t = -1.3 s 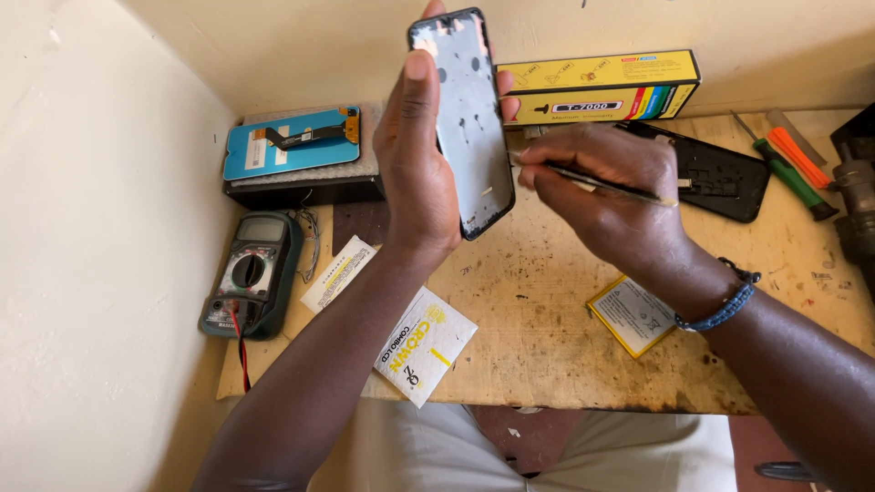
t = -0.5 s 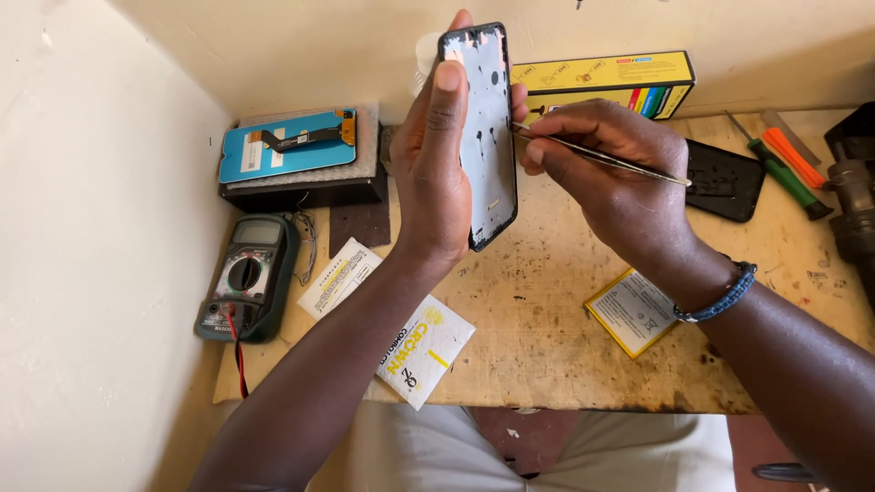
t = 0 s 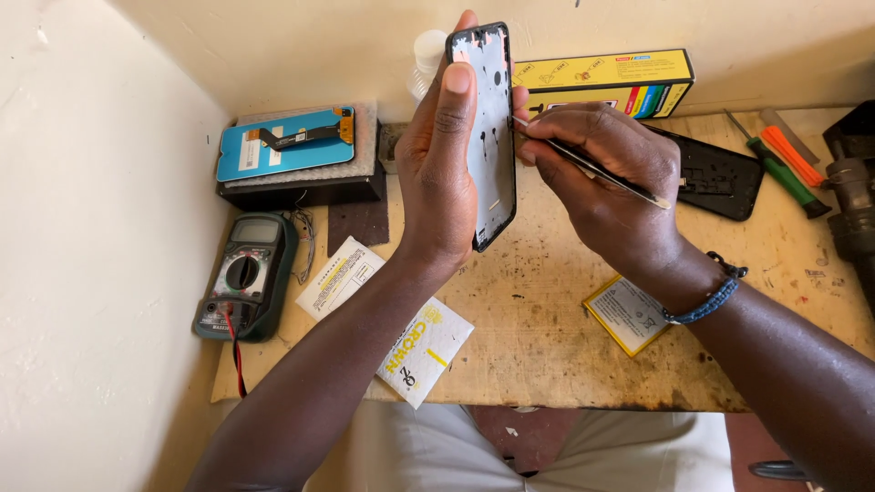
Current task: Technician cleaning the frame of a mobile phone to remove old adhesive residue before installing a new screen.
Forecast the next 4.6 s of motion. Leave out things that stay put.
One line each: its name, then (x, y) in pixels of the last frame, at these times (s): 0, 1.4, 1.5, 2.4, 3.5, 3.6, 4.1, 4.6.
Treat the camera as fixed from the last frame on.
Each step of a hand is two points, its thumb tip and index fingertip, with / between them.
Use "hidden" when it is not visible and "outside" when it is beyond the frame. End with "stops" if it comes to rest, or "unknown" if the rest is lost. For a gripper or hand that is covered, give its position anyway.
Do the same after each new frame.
phone frame with grey inner plate: (487, 135) (524, 90) (535, 90) (492, 136) (511, 149) (510, 141) (507, 153) (516, 161)
metal tweezers: (593, 165) (568, 178) (567, 177) (639, 93) (585, 121) (588, 125) (609, 118) (577, 129)
left hand: (453, 78)/(471, 20) (518, 120)/(508, 51) (530, 129)/(521, 60) (463, 81)/(473, 21) (491, 106)/(493, 45) (494, 111)/(486, 41) (491, 102)/(490, 48) (505, 111)/(502, 65)
right hand: (521, 144)/(529, 129) (527, 141)/(525, 145) (530, 143)/(543, 158) (563, 110)/(539, 119) (534, 140)/(532, 147) (529, 155)/(525, 158) (540, 129)/(529, 129) (528, 152)/(519, 166)

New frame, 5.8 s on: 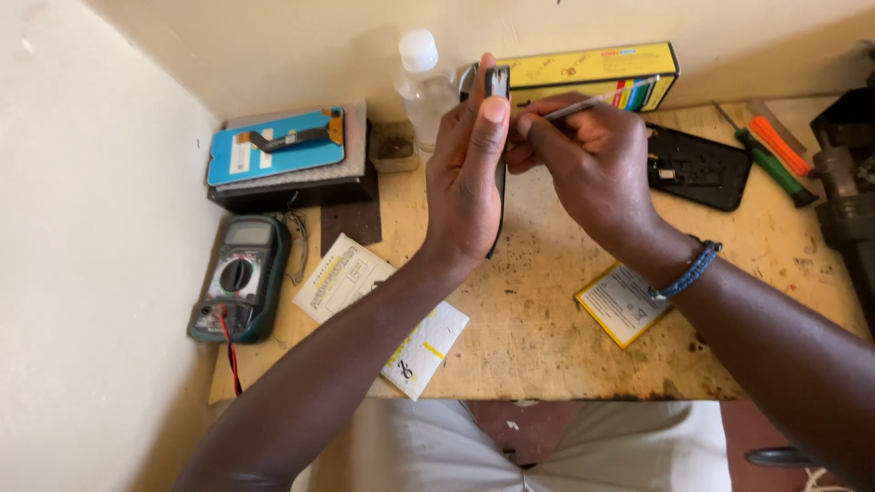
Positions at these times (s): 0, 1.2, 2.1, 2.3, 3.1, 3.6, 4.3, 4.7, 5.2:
metal tweezers: (567, 111) (575, 117) (574, 116) (577, 111) (578, 115) (585, 108) (590, 107) stops
right hand: (521, 115)/(512, 126) (520, 140)/(514, 153) (520, 136)/(514, 145) (522, 130)/(516, 139) (520, 134)/(512, 143) (528, 127)/(519, 132) (528, 125)/(518, 129) stops

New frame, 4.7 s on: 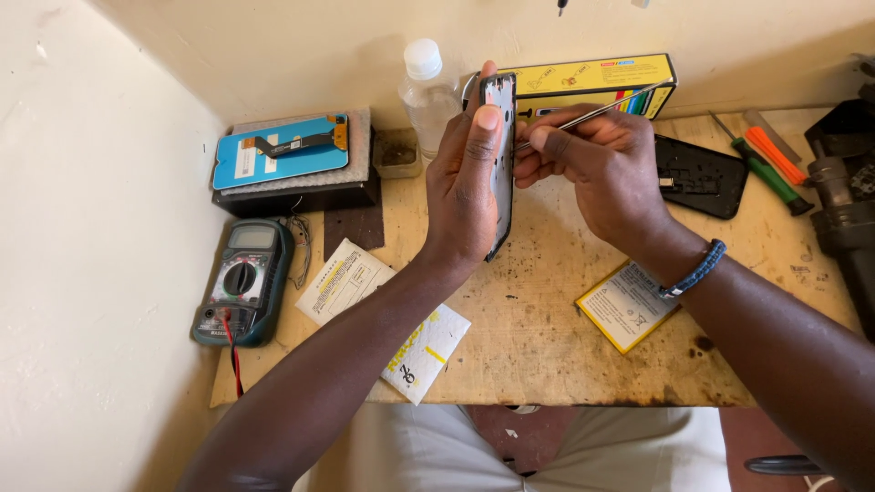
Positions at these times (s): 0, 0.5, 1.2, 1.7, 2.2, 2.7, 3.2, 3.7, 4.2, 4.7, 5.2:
metal tweezers: (592, 115) (596, 113) (595, 122) (604, 100) (625, 94) (619, 105) (611, 107) (619, 101) (616, 106) (612, 112) (603, 118)
left hand: (488, 116)/(488, 75) (490, 117)/(499, 79) (490, 119)/(493, 76) (484, 118)/(486, 73) (466, 108)/(484, 58) (483, 112)/(492, 68) (489, 115)/(498, 72) (496, 127)/(504, 79) (498, 128)/(505, 84) (498, 126)/(503, 78) (493, 122)/(502, 78)
right hand: (532, 133)/(523, 134) (533, 133)/(527, 136) (530, 137)/(519, 134) (542, 126)/(535, 138) (540, 132)/(557, 122) (545, 114)/(560, 105) (537, 113)/(539, 116) (537, 114)/(545, 117) (535, 120)/(541, 124) (538, 125)/(536, 132) (530, 142)/(531, 148)

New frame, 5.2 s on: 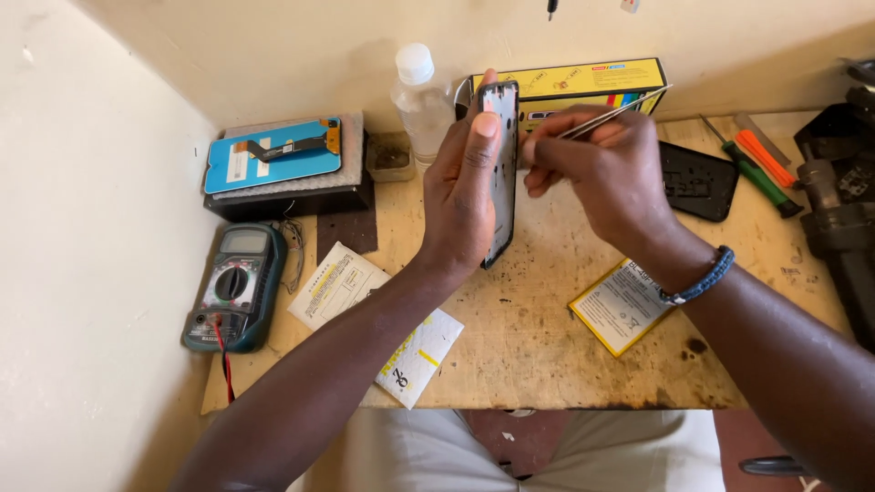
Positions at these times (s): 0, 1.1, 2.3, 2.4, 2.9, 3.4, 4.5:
metal tweezers: (596, 122) (579, 129) (665, 80) (670, 79) (672, 96) (646, 122) (684, 87)
left hand: (487, 125)/(495, 82) (479, 125)/(486, 74) (449, 101)/(514, 50) (451, 101)/(515, 51) (460, 95)/(511, 51) (475, 98)/(527, 67) (466, 91)/(522, 65)
right hand: (524, 146)/(525, 151) (533, 175)/(533, 173) (584, 90)/(592, 94) (589, 87)/(598, 89) (572, 95)/(590, 76) (560, 98)/(570, 91) (593, 82)/(614, 76)

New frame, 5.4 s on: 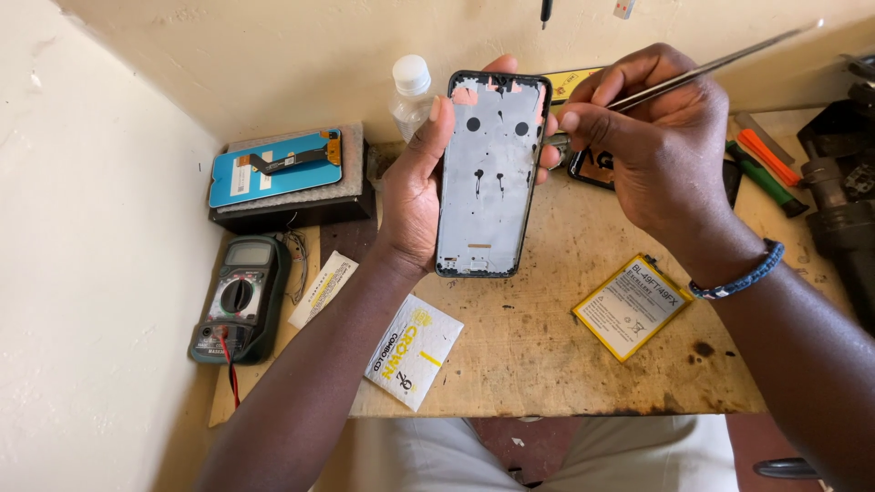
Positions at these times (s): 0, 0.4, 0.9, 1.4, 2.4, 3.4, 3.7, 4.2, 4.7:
metal tweezers: (686, 77) (694, 90) (699, 101) (696, 118) (632, 109) (583, 88) (565, 124) (568, 124) (579, 135)
left hand: (437, 104)/(515, 65) (440, 106)/(518, 66) (444, 104)/(522, 67) (441, 103)/(515, 67) (436, 98)/(500, 61) (440, 102)/(496, 55) (447, 102)/(499, 58) (467, 110)/(518, 74) (462, 111)/(515, 76)
right hand: (558, 117)/(602, 107) (575, 130)/(596, 115) (556, 124)/(611, 126) (618, 66)/(557, 118) (563, 105)/(571, 96) (603, 115)/(565, 77) (545, 117)/(538, 100) (549, 117)/(543, 107) (556, 119)/(540, 100)

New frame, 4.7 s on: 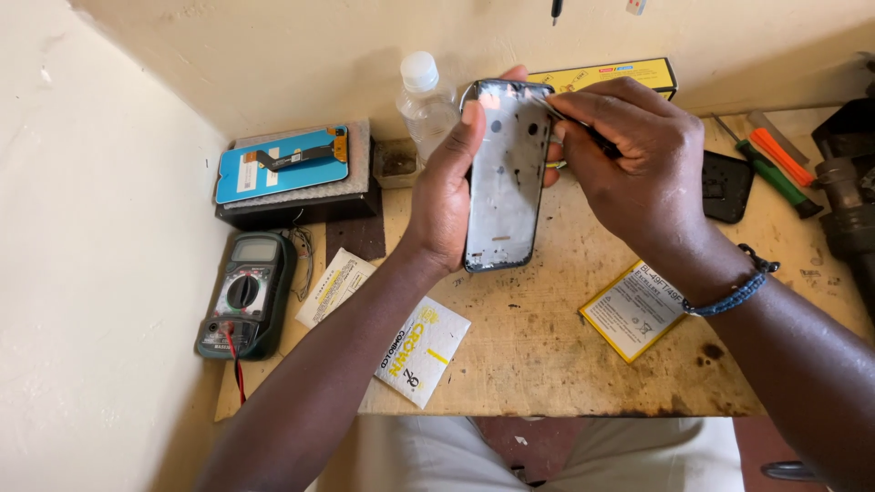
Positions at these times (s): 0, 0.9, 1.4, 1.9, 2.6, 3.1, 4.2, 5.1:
phone frame with grey inner plate: (509, 176) (516, 186) (509, 182) (514, 183) (520, 191) (515, 184) (516, 184) (528, 203)
metal tweezers: (591, 133) (549, 110) (547, 110) (545, 110) (543, 111) (541, 112) hidden (586, 123)
left hand: (472, 108)/(526, 73) (488, 115)/(542, 87) (474, 113)/(531, 77) (485, 113)/(535, 76) (497, 121)/(546, 91) (482, 110)/(537, 74) (483, 114)/(540, 82) (524, 137)/(556, 94)
right hand: (567, 116)/(551, 97) (569, 117)/(548, 107) (568, 117)/(546, 110) (563, 115)/(545, 105) (560, 128)/(536, 116) (567, 116)/(549, 113) (553, 121)/(541, 108) (565, 119)/(561, 134)

